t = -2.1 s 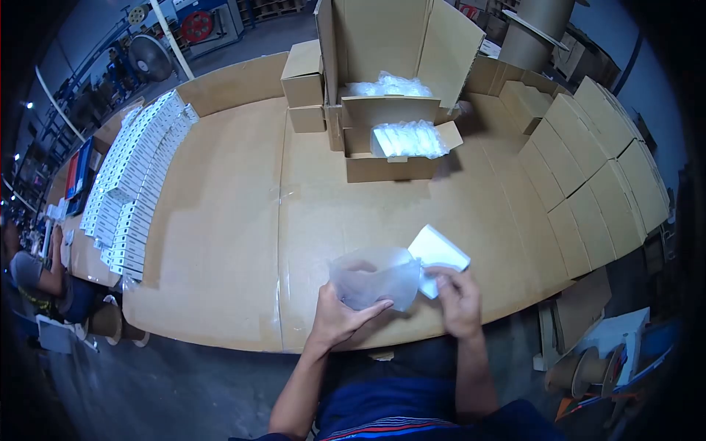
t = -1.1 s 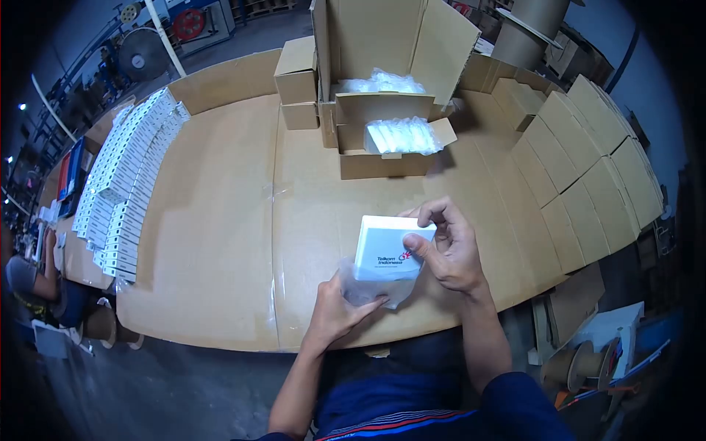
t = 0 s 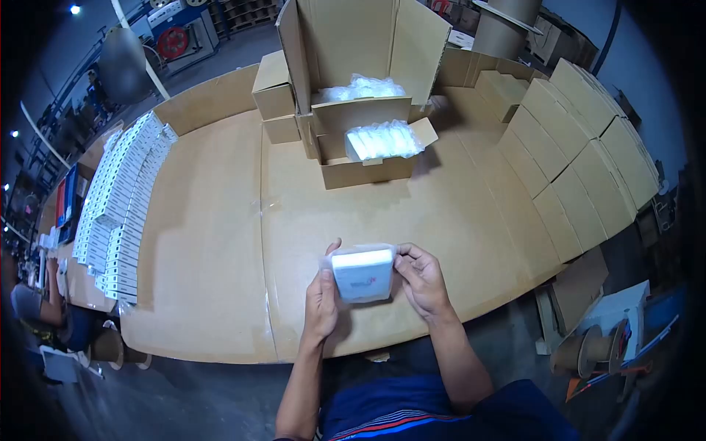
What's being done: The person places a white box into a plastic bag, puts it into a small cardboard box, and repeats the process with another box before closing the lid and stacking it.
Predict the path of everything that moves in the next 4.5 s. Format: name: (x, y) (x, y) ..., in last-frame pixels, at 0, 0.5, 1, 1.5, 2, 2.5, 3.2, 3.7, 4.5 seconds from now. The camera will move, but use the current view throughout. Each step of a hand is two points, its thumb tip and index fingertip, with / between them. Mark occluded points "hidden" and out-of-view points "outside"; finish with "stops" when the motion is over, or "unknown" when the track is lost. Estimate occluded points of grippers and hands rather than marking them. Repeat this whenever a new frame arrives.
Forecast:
white box with logo: (363, 275) (365, 271) (367, 276) (365, 280) (368, 273) (355, 251) (341, 137) (342, 148) (350, 145)
clear plastic bag: (362, 275) (361, 268) (365, 274) (363, 278) (364, 276) (352, 253) (339, 134) (341, 146) (350, 145)
left hand: (323, 267)/(340, 247) (336, 269)/(337, 245) (342, 269)/(353, 267) (328, 267)/(334, 275) (359, 281)/(357, 262) (345, 254)/(340, 239) (332, 197)/(322, 161) (330, 195)/(320, 161) (114, 239)/(102, 229)
right hand: (393, 258)/(386, 255) (377, 278)/(381, 248) (388, 268)/(381, 257) (379, 287)/(375, 267) (383, 278)/(382, 257) (376, 256)/(378, 243) (347, 150)/(351, 140) (354, 157)/(355, 155) (159, 225)/(151, 220)

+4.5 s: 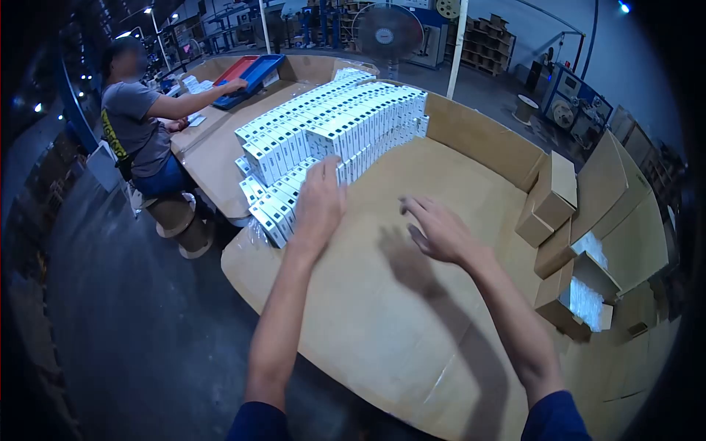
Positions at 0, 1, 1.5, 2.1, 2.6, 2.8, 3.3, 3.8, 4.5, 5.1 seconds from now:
white box with logo: (321, 146) (314, 162) (421, 231) (635, 295) (646, 239) (644, 241) (647, 273) (590, 382) (569, 408) (566, 403)
clear plastic bag: hidden hidden hidden hidden (568, 241) (574, 237) (636, 265) (569, 378) (537, 418) (540, 423)
left hand: (342, 186)/(338, 162) (306, 172)/(310, 156) (404, 262)/(409, 253) (623, 256)/(620, 250) (560, 242)/(561, 234) (578, 230)/(575, 223) (641, 269)/(636, 271) (571, 362)/(575, 355) (540, 407)/(544, 385) (541, 412)/(560, 408)
right hand: (414, 228)/(409, 215) (356, 162)/(346, 142) (425, 248)/(419, 220) (623, 311)/(621, 303) (638, 247)/(636, 236) (635, 248)/(633, 238) (631, 279)/(633, 273) (564, 392)/(563, 392) (545, 421)/(549, 409) (556, 407)/(553, 407)

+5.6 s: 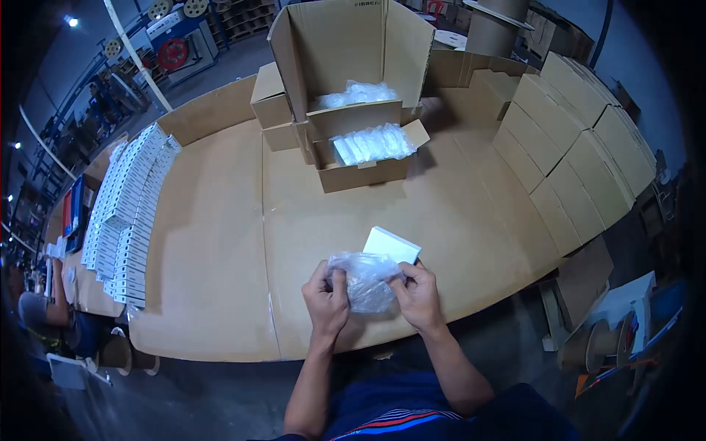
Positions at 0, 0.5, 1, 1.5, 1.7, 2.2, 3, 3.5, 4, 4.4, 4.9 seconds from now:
white box with logo: (392, 250) (397, 250) (388, 273) (394, 269) (396, 263) (396, 252) (367, 254) (365, 243) (350, 248) (349, 237) (354, 251)
clear plastic bag: (366, 281) (379, 280) (362, 286) (362, 270) (363, 272) (352, 283) (362, 298) (363, 295) (359, 293) stops
left hand: (340, 264)/(344, 267) (378, 280)/(371, 266) (349, 250)/(343, 231) (345, 272)/(335, 259) (356, 280)/(353, 270) (360, 290)/(348, 275) (366, 299)/(357, 283) (366, 298)/(356, 284) (365, 294)/(353, 275) (364, 291)/(354, 276) (361, 290)/(355, 272)
right hand: (383, 277)/(383, 267) (384, 280)/(388, 269) (381, 296)/(384, 289) (385, 287)/(391, 287) (383, 280)/(387, 284) (396, 273)/(388, 269) (382, 249)/(391, 228) (380, 246)/(374, 236) (370, 236)/(355, 229) (374, 233)/(366, 222) (376, 240)/(368, 238)

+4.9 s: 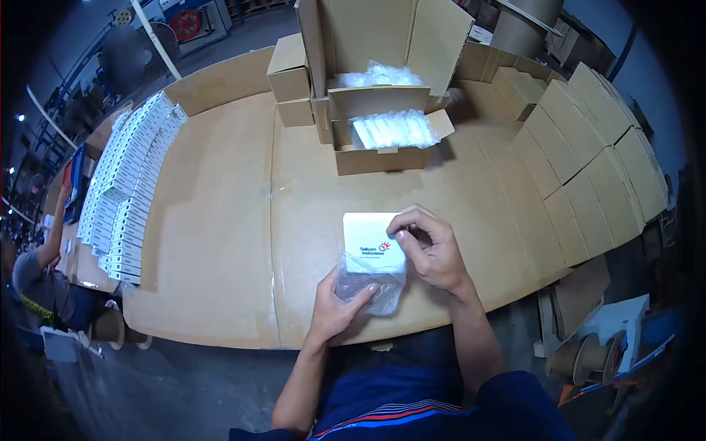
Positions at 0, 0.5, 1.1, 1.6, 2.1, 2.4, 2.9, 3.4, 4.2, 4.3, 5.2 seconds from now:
white box with logo: (374, 244) (358, 245) (356, 250) (361, 250) (368, 249) (370, 263) (367, 265) (372, 268) (372, 130) (360, 118) (346, 135)
clear plastic bag: (371, 284) (365, 283) (356, 272) (362, 248) (365, 245) (368, 262) (365, 264) (369, 269) (369, 125) (359, 113) (345, 132)
left hand: (374, 284)/(369, 265) (339, 263)/(352, 255) (315, 257)/(337, 244) (323, 250)/(332, 226) (344, 252)/(346, 229) (348, 256)/(361, 257) (329, 248)/(352, 248) (363, 281)/(359, 252) (347, 186)/(335, 149) (345, 179)/(335, 144) (342, 180)/(334, 146)
right hand: (398, 234)/(390, 232) (395, 242)/(387, 226) (393, 252)/(390, 248) (398, 232)/(396, 233) (378, 256)/(380, 230) (386, 264)/(380, 261) (380, 273)/(375, 253) (384, 277)/(383, 257) (387, 149)/(394, 142) (372, 137)/(379, 130) (354, 143)/(362, 144)

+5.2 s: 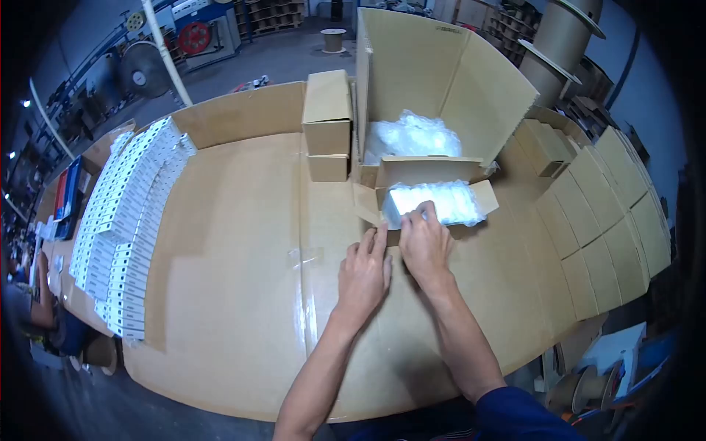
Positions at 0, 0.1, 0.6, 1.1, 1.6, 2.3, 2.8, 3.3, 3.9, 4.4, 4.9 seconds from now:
white box with logo: hidden hidden (93, 252) (99, 245) (104, 258) (236, 274) (479, 137) (455, 93) (502, 116) (498, 313) (458, 360)
clear plastic bag: hidden hidden hidden hidden hidden hidden hidden (402, 144) (461, 136) (444, 328) (431, 384)
left hand: (389, 260)/(383, 223) (391, 265)/(385, 225) (169, 281)/(150, 265) (110, 250)/(103, 234) (112, 263)/(106, 251) (258, 309)/(241, 301) (423, 110)/(414, 109) (399, 148)/(397, 144) (433, 130)/(434, 108) (421, 318)/(419, 310) (433, 364)/(425, 360)
right hand: (405, 222)/(412, 221) (403, 228)/(412, 217) (248, 275)/(234, 259) (131, 228)/(122, 227) (138, 231)/(127, 226) (258, 277)/(247, 267) (479, 157)/(470, 154) (455, 104)/(446, 103) (475, 175)/(485, 134) (480, 329)/(468, 326) (446, 380)/(446, 358)

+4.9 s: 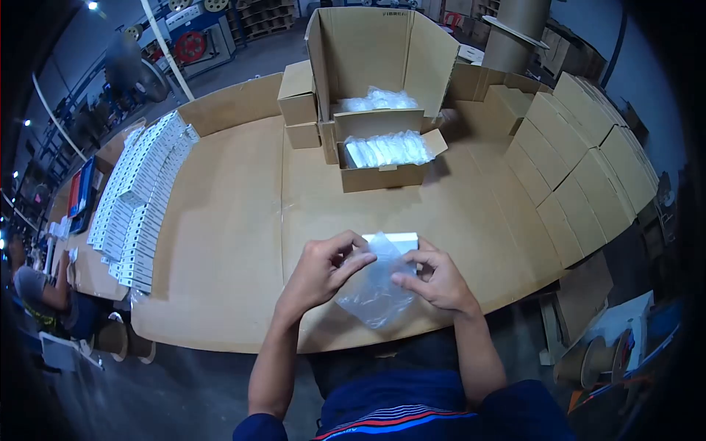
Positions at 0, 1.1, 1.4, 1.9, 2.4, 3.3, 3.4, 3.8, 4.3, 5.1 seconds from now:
white box with logo: (390, 250) (399, 259) (398, 265) (409, 262) (435, 230) (383, 235) (371, 242) (356, 231) (365, 219) (344, 235)
clear plastic bag: (375, 284) (381, 273) (382, 275) (375, 264) (373, 278) (378, 282) (380, 281) (365, 282) (361, 273) (352, 271)
left hand: (368, 254)/(362, 254) (370, 264)/(367, 257) (368, 268)/(368, 262) (367, 281)/(336, 239) (386, 290)/(365, 260) (383, 291)/(366, 264) (383, 293)/(369, 267) (376, 287)/(360, 264) (373, 282)/(354, 257) (366, 274)/(343, 246)
right hand: (393, 285)/(393, 266) (388, 280)/(395, 273) (392, 282)/(398, 275) (395, 279)/(402, 279) (441, 244)/(445, 225) (413, 242)/(392, 237) (399, 245)/(379, 244) (386, 230)/(361, 221) (391, 225)/(371, 215) (365, 226)/(347, 223)

